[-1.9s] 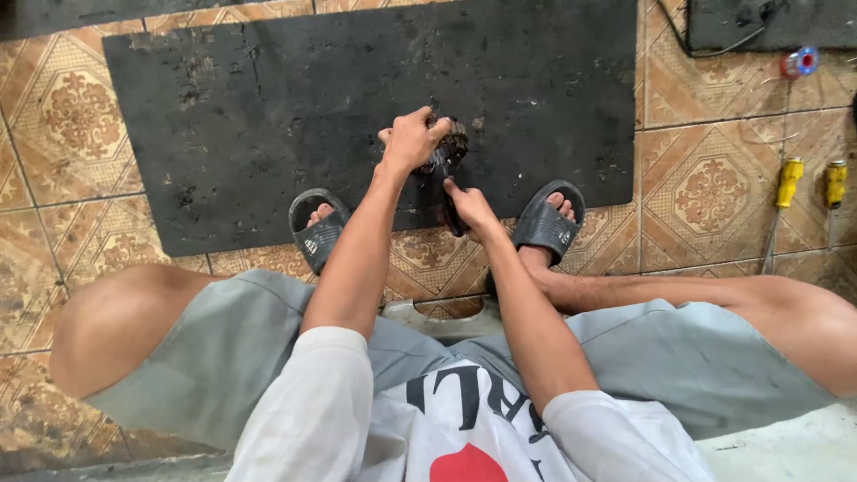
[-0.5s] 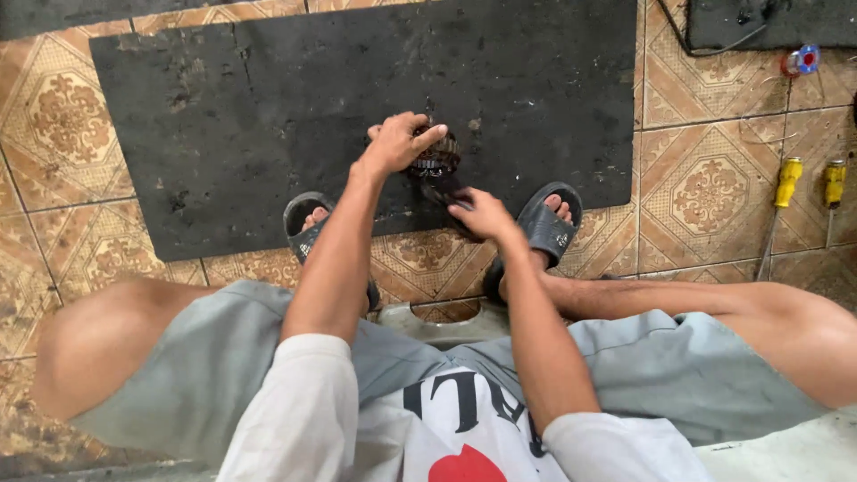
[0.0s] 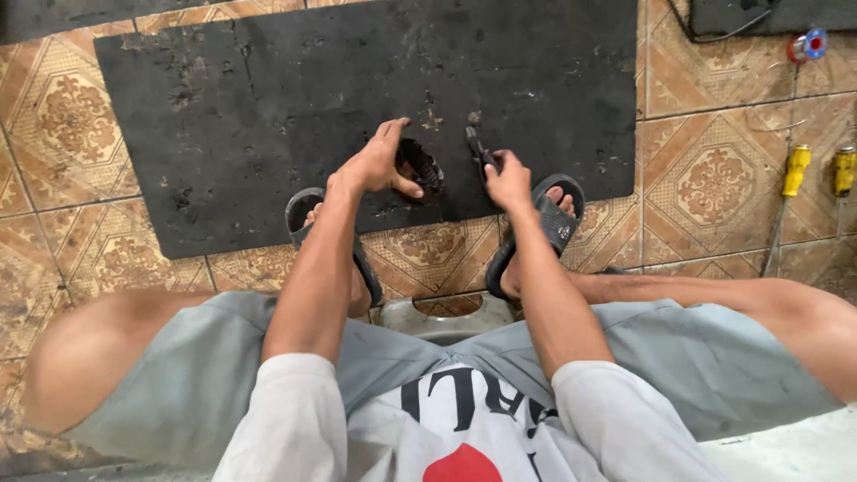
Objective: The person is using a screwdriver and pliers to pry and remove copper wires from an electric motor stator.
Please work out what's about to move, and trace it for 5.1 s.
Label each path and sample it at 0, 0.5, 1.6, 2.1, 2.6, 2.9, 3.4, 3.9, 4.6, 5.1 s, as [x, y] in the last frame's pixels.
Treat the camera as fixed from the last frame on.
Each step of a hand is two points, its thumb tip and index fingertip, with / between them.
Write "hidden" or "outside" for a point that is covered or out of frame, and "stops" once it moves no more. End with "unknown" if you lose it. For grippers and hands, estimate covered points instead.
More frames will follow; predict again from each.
electric motor stator: [419, 167] [416, 164] [439, 163] [436, 163] [430, 177] [433, 174] [425, 146] stops
short yellow-handled screwdriver: [842, 191] [842, 191] [842, 191] [842, 191] [832, 186] [804, 196] [754, 146] [447, 199] [440, 207] [441, 206]
left hand: [422, 203]/[407, 123] [423, 197]/[408, 124] [449, 149]/[408, 152] [447, 149]/[409, 149] [432, 165]/[415, 159] [433, 164]/[409, 173] [421, 122]/[399, 145] [410, 122]/[405, 144] [415, 128]/[411, 147] [411, 129]/[407, 149]
right hand: [488, 163]/[494, 152] [426, 164]/[422, 151] [606, 41]/[601, 46] outside [841, 172]/outside [809, 178]/[796, 189] [735, 156]/[760, 134] [448, 219]/[451, 196] [443, 215]/[445, 202] [443, 212]/[446, 203]

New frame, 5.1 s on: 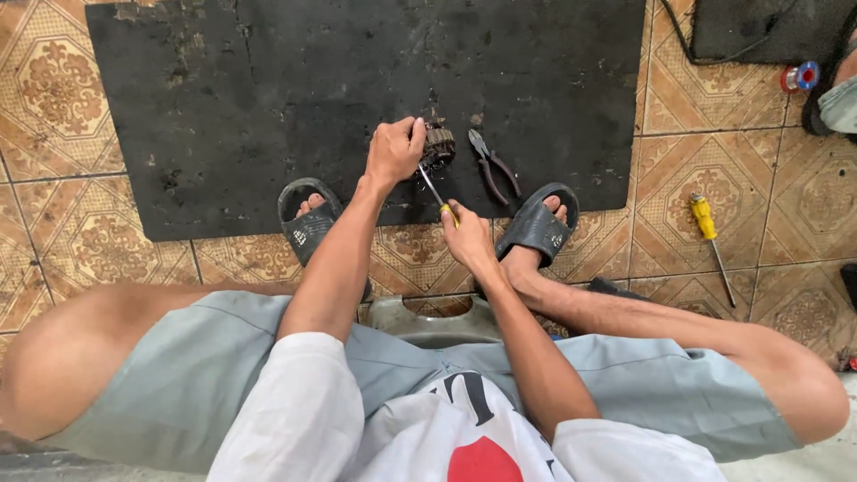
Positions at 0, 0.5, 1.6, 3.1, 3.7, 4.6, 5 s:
short yellow-handled screwdriver: [443, 205] [444, 194] [441, 205] [446, 200] [455, 200] [445, 196] [439, 183]
right hand: [445, 212]/[448, 203] [441, 195]/[444, 188] [441, 211]/[445, 204] [447, 207]/[451, 201] [453, 203]/[456, 199] [445, 199]/[448, 196] [436, 193]/[441, 190]

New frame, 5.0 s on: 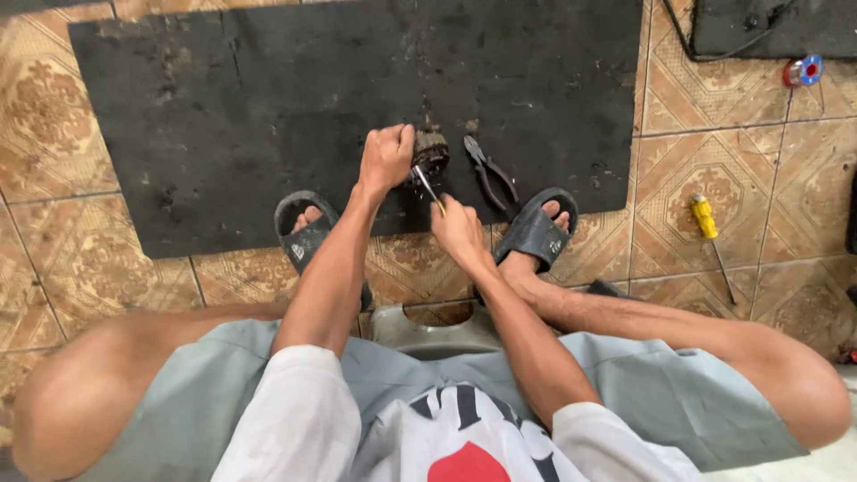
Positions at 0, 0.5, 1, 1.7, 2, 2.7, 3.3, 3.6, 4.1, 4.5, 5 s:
short yellow-handled screwdriver: [437, 199] [457, 212] [441, 211] [449, 214] [438, 221] [440, 221] [436, 213] [446, 215] [439, 213] stops
right hand: [434, 211]/[438, 205] [459, 218]/[460, 212] [442, 217]/[444, 214] [450, 223]/[457, 210] [442, 230]/[445, 217] [439, 225]/[444, 219] [433, 221]/[438, 214] [447, 219]/[451, 212] [441, 215]/[444, 211] stops

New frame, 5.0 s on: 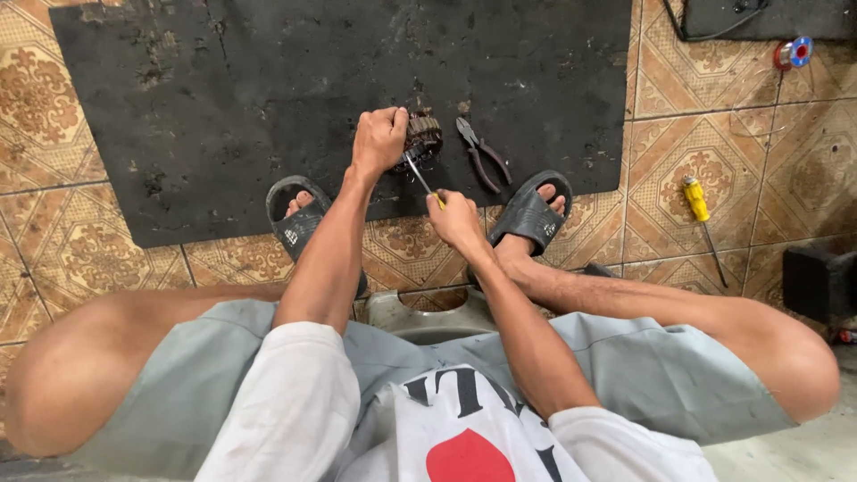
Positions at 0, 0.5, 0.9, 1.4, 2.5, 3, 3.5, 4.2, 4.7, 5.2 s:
short yellow-handled screwdriver: [433, 194] [442, 185] [435, 194] [434, 187] [427, 178] [430, 190] [438, 183] [432, 188] [418, 175] [433, 191]
right hand: [432, 196]/[438, 192] [437, 179]/[442, 179] [435, 196]/[439, 194] [429, 191]/[434, 193] [425, 182]/[432, 188] [428, 194]/[433, 199] [436, 186]/[445, 185] [436, 192]/[441, 190] [424, 186]/[428, 185] [435, 193]/[439, 195]

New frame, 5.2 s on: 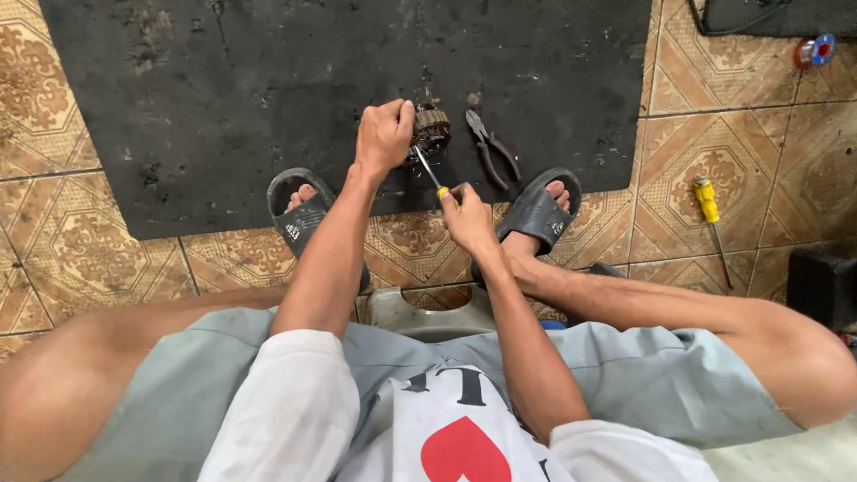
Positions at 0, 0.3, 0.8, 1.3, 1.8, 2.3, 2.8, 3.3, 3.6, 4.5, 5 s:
electric motor stator: [428, 133] [437, 122] [441, 129] stops
left hand: [410, 112]/[406, 135] [422, 95]/[413, 124] [433, 96]/[419, 127] [435, 101]/[422, 124] [435, 107]/[427, 124] [433, 106]/[427, 122] [432, 104]/[426, 121] [432, 99]/[415, 127] [433, 97]/[417, 127] [438, 102]/[430, 122] [436, 104]/[429, 121]
right hand: [443, 193]/[447, 194] [453, 193]/[456, 199] [456, 193]/[457, 202] [448, 186]/[452, 190] [452, 187]/[457, 190] [458, 197]/[461, 197] [456, 193]/[459, 194] [457, 189]/[460, 215] [454, 193]/[460, 209] [450, 192]/[454, 203] [452, 192]/[451, 203]

